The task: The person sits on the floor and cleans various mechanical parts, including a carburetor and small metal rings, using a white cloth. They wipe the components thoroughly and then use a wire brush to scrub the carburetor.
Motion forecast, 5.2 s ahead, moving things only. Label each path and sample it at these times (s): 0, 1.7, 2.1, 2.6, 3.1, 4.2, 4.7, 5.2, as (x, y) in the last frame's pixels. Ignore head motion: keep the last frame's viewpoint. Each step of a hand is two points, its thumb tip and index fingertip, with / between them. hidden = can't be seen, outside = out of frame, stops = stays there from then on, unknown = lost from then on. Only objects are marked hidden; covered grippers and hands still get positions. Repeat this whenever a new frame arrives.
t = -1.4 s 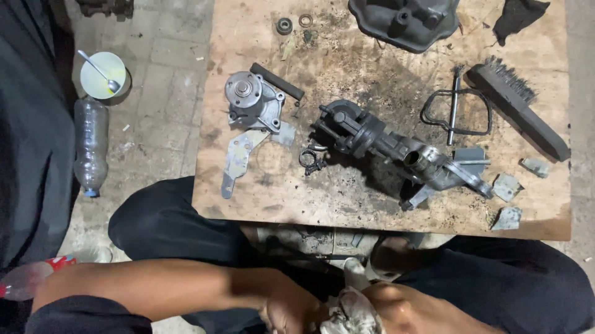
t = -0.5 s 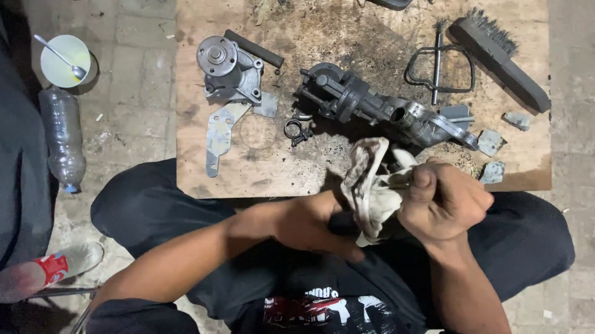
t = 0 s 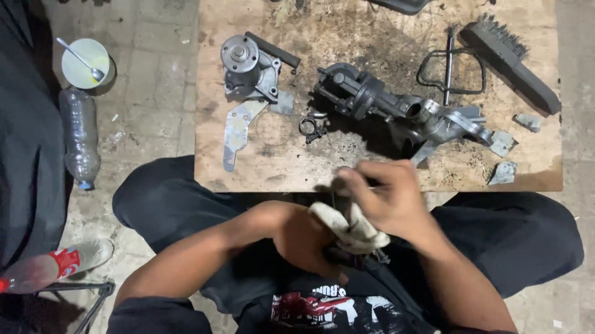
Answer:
stained white cloth: (351, 232) (341, 232) (421, 205) (376, 196) (364, 204) (342, 196) (359, 186) (349, 188)
short black pipe: (338, 255) (326, 267) (307, 197) (298, 111) (293, 102) stops
left hand: (334, 282)/(344, 257) (306, 279)/(308, 272) (306, 223)/(327, 182) (286, 126)/(282, 109) (283, 117)/(279, 98) (335, 155)/(329, 165) (330, 166)/(338, 138) (337, 163)/(338, 154)
right hand: (349, 163)/(368, 195) (363, 259)/(357, 261) (525, 178)/(485, 181) (389, 190)/(390, 165) (371, 199)/(367, 190) (364, 215)/(340, 206) (375, 181)/(355, 165) (365, 179)/(351, 171)

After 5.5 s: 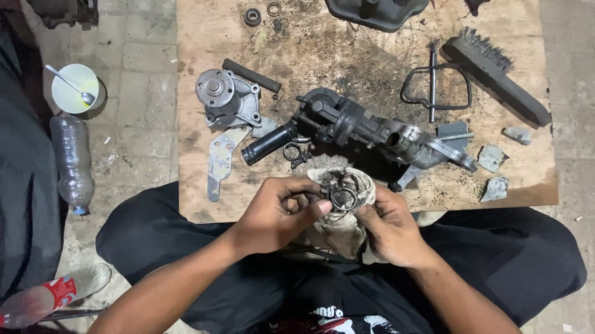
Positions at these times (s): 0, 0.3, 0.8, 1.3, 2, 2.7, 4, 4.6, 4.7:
stained white cloth: (341, 215) (340, 219) (343, 216) (338, 207) (365, 206) (375, 193) (381, 205) (347, 197) (347, 197)
wire hose clamp ring: (340, 198) (331, 202) (333, 205) (338, 211) (344, 231) (330, 203) (328, 194) stops
left hand: (327, 208)/(325, 207) (322, 203)/(315, 204) (317, 207)/(327, 192) (325, 212)/(335, 199) (334, 222)/(342, 218) (315, 201)/(322, 189) (309, 194)/(317, 186) (320, 204)/(325, 200) (320, 205)/(324, 198)
right hand: (351, 201)/(337, 191) (357, 213)/(345, 211) (366, 229)/(341, 213) (355, 221)/(335, 203) (373, 194)/(372, 191) (377, 221)/(386, 194) (414, 204)/(401, 179) (349, 216)/(356, 213) (352, 214)/(356, 211)

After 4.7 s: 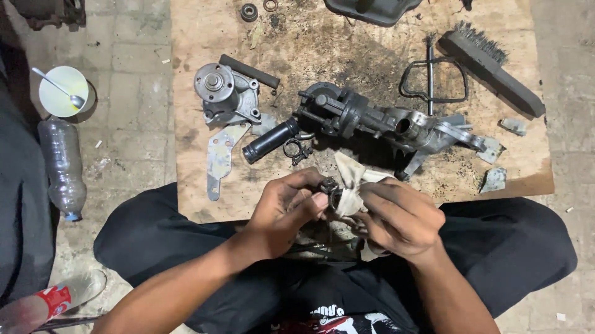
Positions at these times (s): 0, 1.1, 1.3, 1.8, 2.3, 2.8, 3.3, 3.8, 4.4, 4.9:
stained white cloth: (351, 190) (339, 177) (338, 183) (359, 202) (341, 183) (353, 206) (354, 224) (334, 199) (369, 202) (345, 201)
wire hose clamp ring: (331, 189) (330, 168) (332, 174) (317, 168) (339, 193) (349, 208) (346, 230) (323, 204) (335, 209) (342, 208)
left hand: (326, 198)/(328, 192) (320, 185)/(320, 178) (323, 189)/(318, 193) (304, 182)/(305, 173) (327, 200)/(337, 186) (336, 222)/(339, 207) (318, 246)/(339, 229) (325, 218)/(324, 215) (332, 210)/(332, 200) (339, 208)/(335, 200)
right hand: (357, 207)/(360, 204) (342, 189)/(334, 187) (337, 202)/(335, 197) (381, 211)/(372, 189) (343, 198)/(347, 184) (362, 215)/(359, 207) (374, 232)/(366, 227) (336, 201)/(339, 202) (404, 162)/(400, 166) (343, 185)/(343, 188)

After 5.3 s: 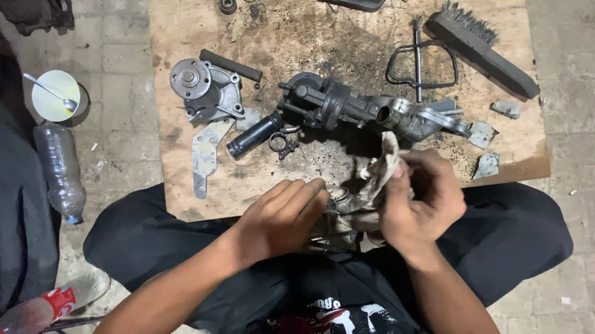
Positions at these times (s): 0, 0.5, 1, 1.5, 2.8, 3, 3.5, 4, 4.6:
stained white cloth: (367, 193) (328, 197) (339, 205) (360, 200) (348, 184) (330, 170) (335, 174) (351, 213) (389, 172)
wire hose clamp ring: (337, 199) (319, 193) (330, 198) (331, 193) (318, 183) (316, 186) (311, 191) (309, 167) (322, 187)
left hand: (320, 198)/(323, 195) (323, 195)/(323, 180) (320, 193)/(324, 189) (314, 195)/(317, 189) (306, 190)/(314, 171) (325, 198)/(329, 179) (318, 201)/(325, 187) (297, 180)/(298, 164) (315, 200)/(319, 180)
right hand: (400, 157)/(403, 156) (334, 190)/(326, 181) (336, 194)/(335, 199) (390, 173)/(382, 174) (367, 189)/(361, 184) (333, 200)/(334, 184) (326, 195)/(335, 183) (373, 190)/(382, 184) (409, 206)/(445, 182)

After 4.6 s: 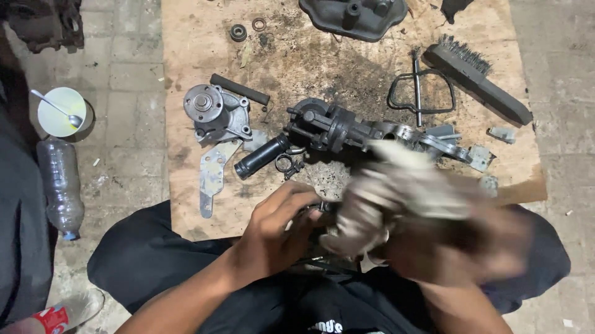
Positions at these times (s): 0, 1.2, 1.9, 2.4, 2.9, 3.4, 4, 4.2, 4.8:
stained white cloth: (390, 193) (315, 159) (315, 159) (315, 159) (310, 172) (342, 186) (336, 193) (338, 193) (329, 210)
wire hose clamp ring: (325, 206) (308, 193) (316, 197) (321, 203) (288, 188) (262, 188) stops
left hand: (318, 219)/(323, 199) (292, 194)/(299, 189) (302, 196)/(313, 191) (316, 209)/(316, 210) (287, 205)/(290, 193) (252, 187)/(242, 180) (279, 182)/(272, 185) (277, 187)/(271, 185) (309, 215)/(308, 204)
right hand: (410, 226)/(444, 204) (337, 193)/(339, 171) (320, 210)/(323, 200) (329, 215)/(329, 215) (315, 228)/(318, 183) (369, 199)/(360, 190) (352, 207)/(359, 186) (358, 203)/(364, 194) (318, 226)/(320, 191)

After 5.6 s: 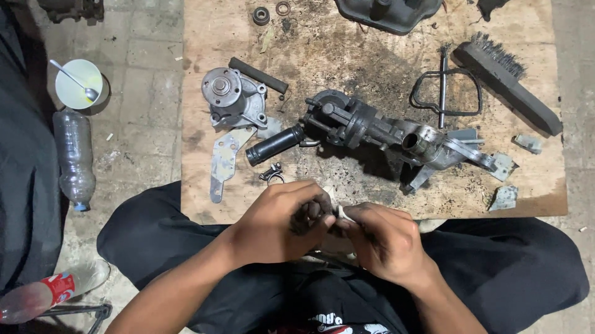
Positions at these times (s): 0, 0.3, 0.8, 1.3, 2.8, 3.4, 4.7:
stained white cloth: (339, 213) (340, 225) (374, 188) (381, 198) (383, 182) (380, 190) (378, 193)
left hand: (327, 225)/(326, 216) (328, 235)/(330, 225) (328, 216)/(334, 210) (327, 241)/(326, 229) (298, 239)/(292, 232) (324, 229)/(321, 220) (325, 222)/(322, 223)
right hand: (347, 226)/(345, 220) (353, 226)/(349, 216) (391, 217)/(385, 191) (370, 228)/(366, 208) (358, 231)/(366, 217) (357, 224)/(358, 217) (349, 229)/(347, 222)

